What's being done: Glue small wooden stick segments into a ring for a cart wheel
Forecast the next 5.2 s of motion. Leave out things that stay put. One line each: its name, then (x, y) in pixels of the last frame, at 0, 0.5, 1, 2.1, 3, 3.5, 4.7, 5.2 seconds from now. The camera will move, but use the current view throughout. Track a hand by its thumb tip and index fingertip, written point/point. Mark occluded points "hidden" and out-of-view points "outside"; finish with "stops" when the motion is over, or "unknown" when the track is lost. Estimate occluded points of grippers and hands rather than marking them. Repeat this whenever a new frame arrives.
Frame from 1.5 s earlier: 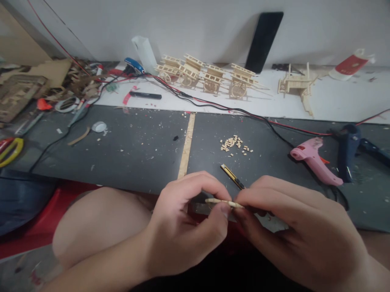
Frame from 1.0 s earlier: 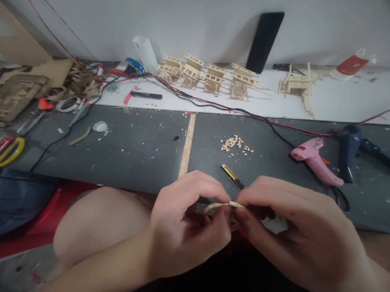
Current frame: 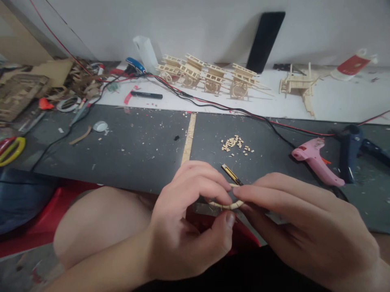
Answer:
small wooden segment ring: (225, 197) (225, 195) (227, 193) (224, 199) (223, 207) (223, 209) (223, 211) (224, 205)
left hand: (229, 213)/(239, 212) (227, 209)/(234, 211) (223, 209)/(232, 207) (217, 202)/(222, 199) (219, 200)/(224, 198) (218, 201)/(228, 208) (223, 204)/(231, 208) (220, 197)/(229, 199)
right hand: (250, 199)/(233, 199) (250, 198)/(233, 198) (249, 193)/(233, 189) (241, 198)/(232, 203) (240, 204)/(237, 218) (241, 204)/(231, 208) (239, 206)/(237, 219) (238, 205)/(233, 211)

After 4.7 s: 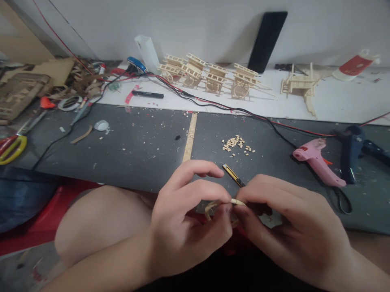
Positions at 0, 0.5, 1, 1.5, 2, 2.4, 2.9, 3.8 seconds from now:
small wooden segment ring: (225, 210) (226, 205) (221, 193) (218, 180) stops
left hand: (225, 203)/(233, 208) (222, 196)/(231, 198) (225, 181)/(228, 186) (227, 161)/(229, 143) (262, 172)/(313, 193) (242, 161)/(280, 189) (204, 157)/(196, 145) (364, 212)/(323, 174)
right hand: (241, 206)/(239, 218) (240, 204)/(235, 210) (353, 121)/(285, 152) outside/(286, 141) unknown

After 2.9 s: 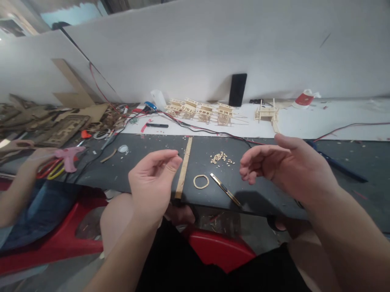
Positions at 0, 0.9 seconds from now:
left hand: (179, 157)/(176, 153) (252, 181)/(245, 168)
right hand: (271, 132)/(244, 166) (294, 116)/(242, 147)

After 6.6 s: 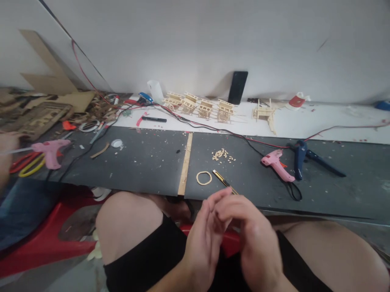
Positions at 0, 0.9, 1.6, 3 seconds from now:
left hand: (209, 196)/(227, 196) (183, 164)/(223, 164) (199, 166)/(233, 161) (197, 162)/(219, 146)
right hand: (241, 215)/(220, 220) (206, 217)/(196, 178) (207, 238)/(194, 214) (198, 218)/(203, 157)

